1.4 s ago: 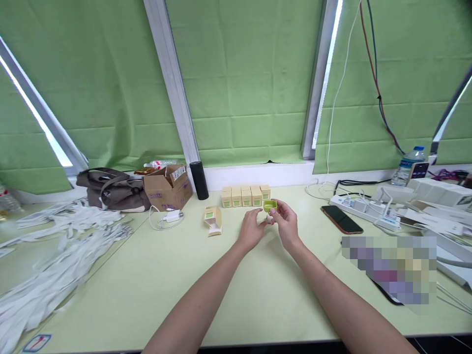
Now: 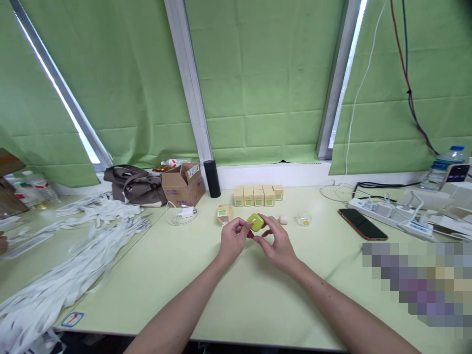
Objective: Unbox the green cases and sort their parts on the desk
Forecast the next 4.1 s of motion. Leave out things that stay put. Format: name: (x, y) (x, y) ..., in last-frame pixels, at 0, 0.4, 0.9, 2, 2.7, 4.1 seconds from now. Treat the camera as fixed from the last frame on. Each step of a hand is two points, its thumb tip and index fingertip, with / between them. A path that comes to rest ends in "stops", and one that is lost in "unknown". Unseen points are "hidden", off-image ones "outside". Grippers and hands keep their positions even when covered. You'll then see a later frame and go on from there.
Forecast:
left hand: (252, 221)/(249, 230) (257, 226)/(255, 237) (252, 225)/(254, 221) (252, 227)/(254, 228) (253, 226)/(251, 217) (260, 234)/(262, 221)
right hand: (257, 236)/(255, 215) (258, 232)/(257, 217) (258, 231)/(257, 215) (258, 234)/(255, 219) (258, 229)/(255, 211) (268, 228)/(258, 227)

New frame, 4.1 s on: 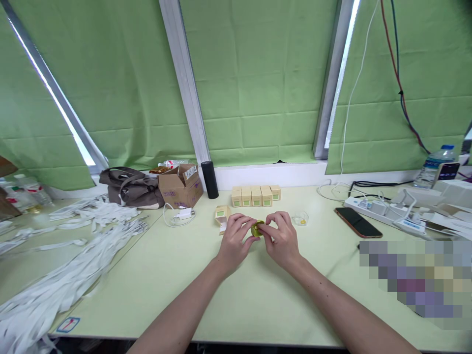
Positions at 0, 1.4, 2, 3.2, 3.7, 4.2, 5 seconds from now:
green square case base: (257, 229) (258, 227) (250, 218) (244, 214) (249, 217) stops
tiny yellow plug: hidden (259, 228) (268, 219) hidden hidden (270, 221) (270, 221)
left hand: (257, 235)/(259, 222) (258, 232)/(257, 219) (249, 225)/(245, 212) (245, 219)/(244, 222) (249, 220)/(250, 227) (248, 223)/(251, 226) (248, 225)/(247, 219)
right hand: (265, 228)/(256, 228) (266, 229)/(260, 234) (275, 219)/(270, 222) (277, 220)/(271, 224) (279, 219)/(273, 215) (286, 221)/(281, 220) (287, 222)/(281, 210)

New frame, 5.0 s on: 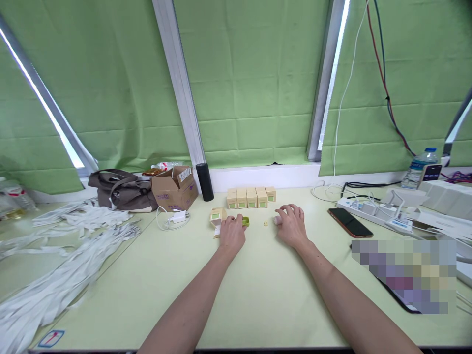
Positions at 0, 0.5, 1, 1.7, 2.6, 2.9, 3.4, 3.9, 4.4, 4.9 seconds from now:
small beige carton with green label: (271, 195) (271, 195) (271, 195) (271, 195) (271, 195) (271, 196) (262, 217) (257, 240) (257, 236) (256, 237)
left hand: (243, 228)/(243, 221) (241, 227)/(241, 218) (238, 225)/(241, 218) (224, 221)/(230, 216) (232, 239)/(238, 239) (232, 239)/(238, 239) (237, 230)/(240, 219) (254, 239)/(250, 226) (252, 241)/(247, 225) (241, 239)/(242, 227)
right hand: (282, 224)/(276, 212) (266, 233)/(264, 236) (264, 238)/(262, 241) (280, 201)/(276, 195) (274, 200)/(271, 190) (276, 199)/(274, 191) (263, 215)/(269, 202) (263, 227)/(261, 229) (268, 237)/(264, 226) (274, 242)/(266, 224)

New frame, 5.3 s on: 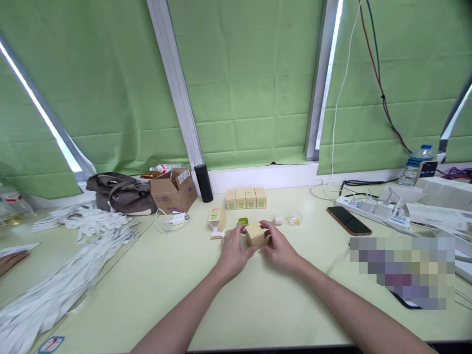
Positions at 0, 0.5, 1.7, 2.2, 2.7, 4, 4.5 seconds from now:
left hand: (254, 246)/(246, 228) (250, 238)/(249, 224) (256, 244)/(256, 231) (255, 245)/(258, 234) (254, 246)/(258, 238) (252, 243)/(252, 219) (248, 239)/(246, 217)
right hand: (264, 246)/(259, 224) (262, 238)/(262, 221) (266, 238)/(264, 218) (265, 242)/(261, 222) (265, 245)/(260, 224) (278, 236)/(268, 231) (270, 233)/(259, 221)

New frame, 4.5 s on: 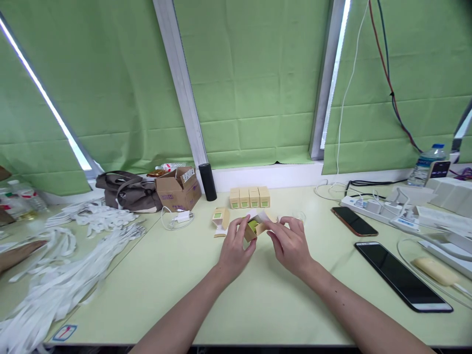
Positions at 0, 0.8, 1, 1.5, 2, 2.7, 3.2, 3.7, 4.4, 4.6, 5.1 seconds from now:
small beige carton with green label: (257, 227) (260, 230) (259, 230) (259, 235) (256, 232) (240, 217) (243, 220) (257, 230) (261, 223) stops
green case with clear cover: (253, 225) (259, 230) (258, 229) (261, 233) (264, 229) (269, 234) (264, 245) stops
left hand: (251, 237)/(250, 215) (252, 240)/(255, 220) (252, 238)/(253, 219) (253, 242)/(260, 223) (251, 237)/(256, 220) (238, 221)/(229, 207) (238, 221)/(241, 215) (247, 227)/(253, 218) (253, 235)/(252, 217) stops
right hand: (273, 232)/(262, 220) (278, 232)/(264, 219) (272, 230)/(265, 221) (264, 232)/(264, 232) (271, 225)/(273, 229) (270, 224)/(273, 229) (265, 236)/(264, 238) (263, 232)/(258, 232) (267, 224)/(264, 225) (266, 226)/(263, 225) (264, 228)/(263, 224)

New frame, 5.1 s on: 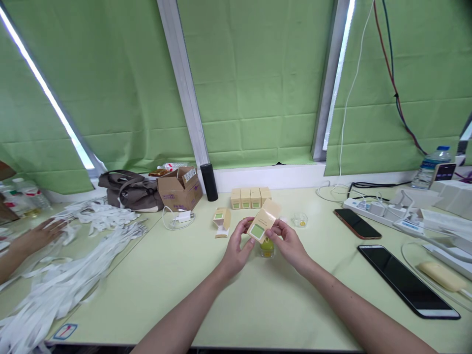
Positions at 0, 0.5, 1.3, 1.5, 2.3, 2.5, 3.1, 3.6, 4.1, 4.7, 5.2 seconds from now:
small beige carton with green label: (262, 224) (262, 225) (260, 229) (262, 225) (265, 223) (265, 225) (262, 225) (264, 228) (264, 229) (262, 237) (242, 208)
left hand: (256, 236)/(255, 219) (254, 238)/(254, 220) (258, 241)/(253, 222) (258, 243)/(255, 221) (260, 242)/(261, 224) (259, 239)/(260, 226) (256, 237)/(256, 224) (258, 238)/(261, 228) (258, 233)/(257, 232) (245, 237)/(248, 238) (231, 220)/(230, 219)
right hand: (266, 229)/(265, 225) (265, 230)/(264, 225) (264, 232)/(264, 226) (268, 227)/(266, 225) (272, 224)/(264, 226) (271, 226)/(263, 230) (270, 227)/(261, 232) (270, 225)/(263, 230) (270, 226)/(265, 230) (272, 237)/(272, 217) (274, 228)/(274, 217)

